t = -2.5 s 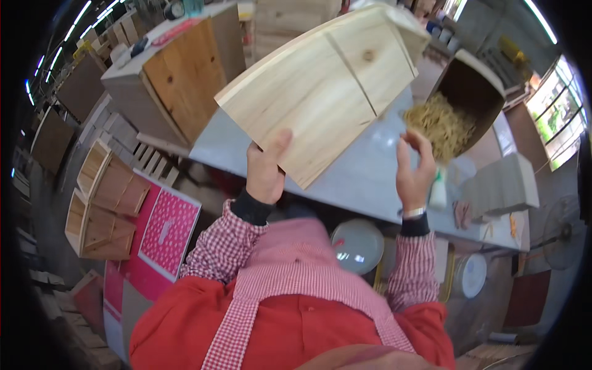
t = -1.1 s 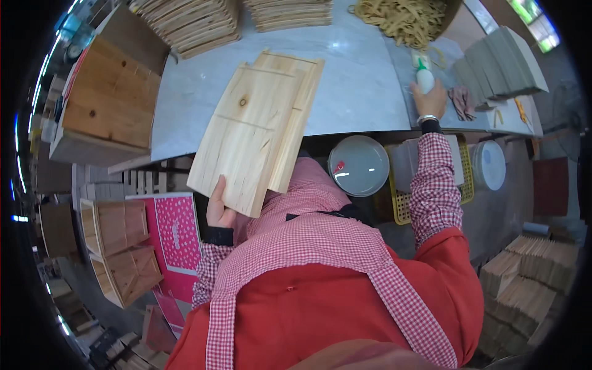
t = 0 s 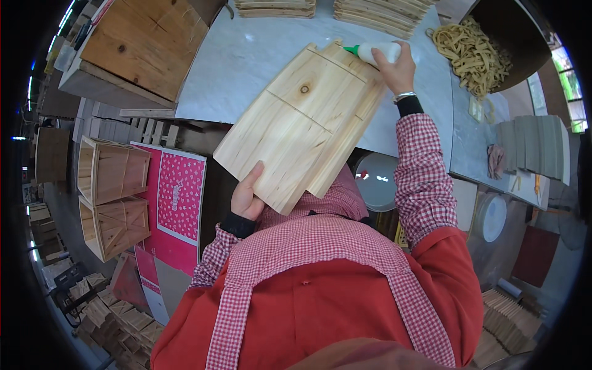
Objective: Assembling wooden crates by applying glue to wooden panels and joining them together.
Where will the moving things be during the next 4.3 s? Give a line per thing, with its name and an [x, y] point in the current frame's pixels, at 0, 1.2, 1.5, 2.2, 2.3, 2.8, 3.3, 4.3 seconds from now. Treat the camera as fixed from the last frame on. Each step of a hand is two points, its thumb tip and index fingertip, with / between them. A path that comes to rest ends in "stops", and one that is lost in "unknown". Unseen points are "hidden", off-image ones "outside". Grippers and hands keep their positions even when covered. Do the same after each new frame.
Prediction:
white glue bottle with green nozzle: [381, 53] [368, 63] [395, 85] [325, 108] [342, 118] [415, 116] [412, 94] [342, 158]
pale wooden panel with one dark knot: hidden [289, 129] [288, 129] [285, 131] [285, 131] [288, 128] [288, 125] [270, 97]
right hand: [374, 51]/[394, 45] [363, 67]/[381, 50] [386, 89]/[403, 73] [323, 109]/[335, 87] [340, 121]/[352, 99] [420, 118]/[424, 115] [417, 91]/[422, 98] [344, 161]/[358, 142]

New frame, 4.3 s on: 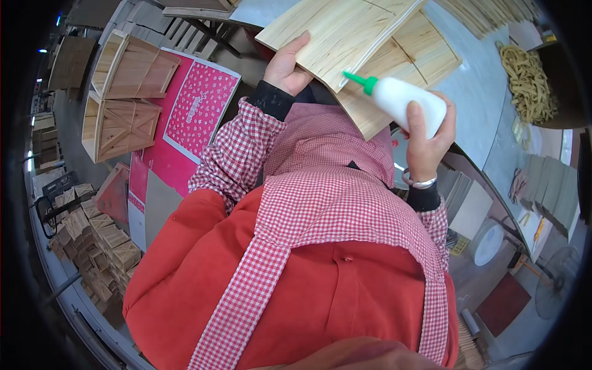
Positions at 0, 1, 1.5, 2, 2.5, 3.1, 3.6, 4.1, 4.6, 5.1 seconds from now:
white glue bottle with green nozzle: [407, 104] [489, 151] [436, 69] [424, 49] [459, 113] [492, 96] [486, 94] [447, 117] [435, 118] [488, 139]
pale wooden panel with yellow stripes: [407, 65] [407, 65] [407, 65] [379, 65] [386, 66] [391, 59] [396, 54] [395, 36] [388, 21] [359, 16]
right hand: [413, 104]/[428, 94] [502, 171]/[499, 157] [443, 68]/[454, 69] [422, 49]/[441, 44] [460, 112]/[475, 111] [501, 97]/[497, 103] [495, 92]/[494, 99] [458, 115]/[464, 110] [448, 121]/[456, 113] [503, 154]/[496, 140]

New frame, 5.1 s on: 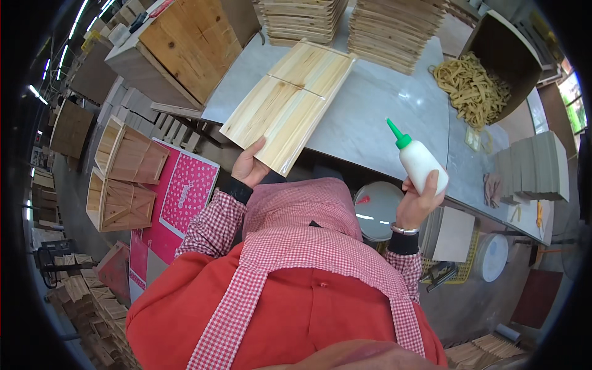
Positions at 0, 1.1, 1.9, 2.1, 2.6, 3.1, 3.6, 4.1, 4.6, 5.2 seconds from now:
white glue bottle with green nozzle: [422, 166] [424, 153] [447, 138] [444, 138] [436, 134] [433, 134] [395, 91] [378, 76] [415, 102] [359, 110]
pale wooden panel with yellow stripes: [290, 104] [242, 96] stops
wooden panel with long dark grain streaks: hidden outside outside outside [329, 136] [335, 144] [330, 141] stops
wooden panel with many small knots: hidden hidden outside outside [340, 137] [344, 146] [333, 146] stops
left hand: [262, 139]/[269, 129] outside outside outside [286, 155]/[294, 144] [300, 157]/[309, 153] [297, 172]/[303, 174] stops
right hand: [438, 172]/[433, 162] [442, 158]/[434, 152] [460, 148]/[452, 136] [459, 147]/[445, 138] [454, 142]/[435, 138] [448, 136]/[440, 132] [401, 86]/[407, 88] [377, 74]/[391, 67] [412, 99]/[424, 94] [359, 110]/[371, 98]

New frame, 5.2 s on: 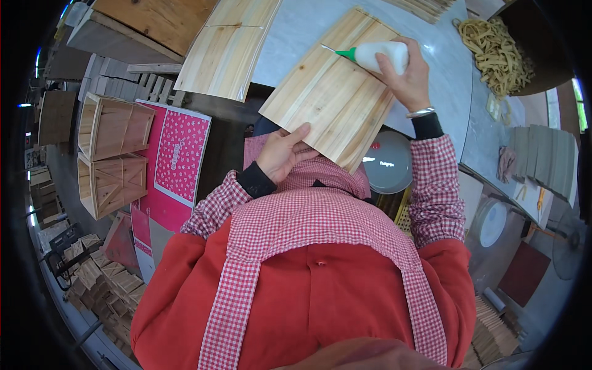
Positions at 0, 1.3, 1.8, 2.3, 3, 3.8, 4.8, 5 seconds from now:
white glue bottle with green nozzle: [380, 56] [396, 24] [443, 67] [434, 77] [421, 95] [386, 124] [443, 98] [420, 54]
wooden panel with long dark grain streaks: [339, 91] [325, 90] [309, 92] [313, 91] [317, 78] [296, 54] hidden hidden
wooden panel with many small knots: [342, 94] [394, 110] [354, 80] stops
left hand: [306, 126]/[309, 125] [282, 137]/[287, 132] [279, 135]/[282, 125] [276, 133]/[283, 122] [277, 116]/[285, 106] [273, 75]/[283, 67] unknown
right hand: [381, 57]/[395, 44] [410, 16]/[408, 15] [454, 66]/[450, 66] [446, 75]/[443, 78] [434, 90]/[431, 88] [398, 119]/[405, 104] [459, 101]/[456, 96] [429, 50]/[433, 51]

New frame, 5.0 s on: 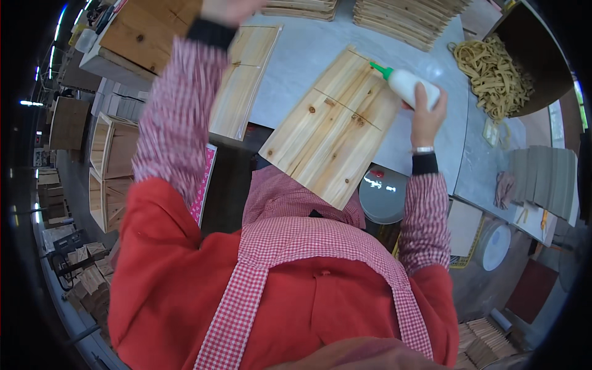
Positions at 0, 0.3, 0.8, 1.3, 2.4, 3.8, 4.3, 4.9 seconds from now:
white glue bottle with green nozzle: [413, 89] [389, 60] [431, 87] [361, 95] [440, 139] [404, 173] [436, 132] [450, 161]
wooden panel with many small knots: [333, 128] [333, 128] [333, 125] [330, 133] [339, 131] [323, 112] [328, 113] [335, 105]
left hand: outside [249, 143]/[268, 143] [295, 169]/[309, 166] [313, 170]/[326, 161] [300, 164]/[310, 151] [295, 129]/[307, 116] [291, 146]/[304, 130] [287, 144]/[298, 129]
right hand: [421, 85]/[426, 84] [391, 54]/[405, 53] [429, 83]/[444, 77] [362, 92]/[379, 84] [450, 136]/[451, 133] [408, 177]/[419, 165] [445, 132]/[450, 126] [457, 166]/[462, 162]

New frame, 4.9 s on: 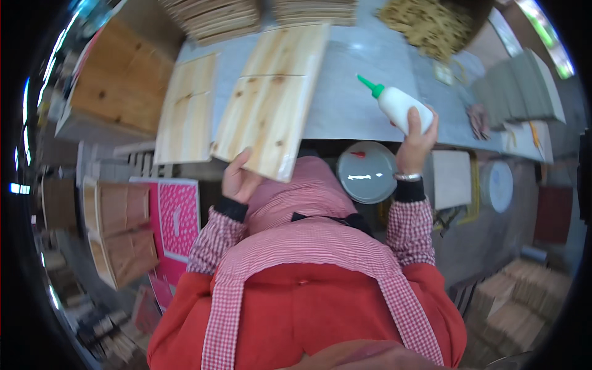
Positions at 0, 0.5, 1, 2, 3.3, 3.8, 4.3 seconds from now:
white glue bottle with green nozzle: [404, 110] [458, 99] [402, 60] [448, 98] stops
pale wooden panel with one dark knot: hidden hidden hidden hidden outside [320, 96] [313, 104]
wooden panel with many small knots: [270, 100] [268, 104] [278, 110] [260, 98] [203, 119] [188, 125] [219, 99]
left hand: [245, 152]/[253, 138] [241, 157]/[250, 141] [245, 161]/[253, 145] [231, 157]/[242, 142] [208, 176]/[209, 147] [200, 177]/[197, 151] [235, 147]/[225, 128]
right hand: [410, 109]/[416, 106] [458, 99]/[470, 107] [407, 63]/[413, 62] [454, 103]/[462, 106] outside [367, 149]/[342, 121] [316, 168]/[308, 136]

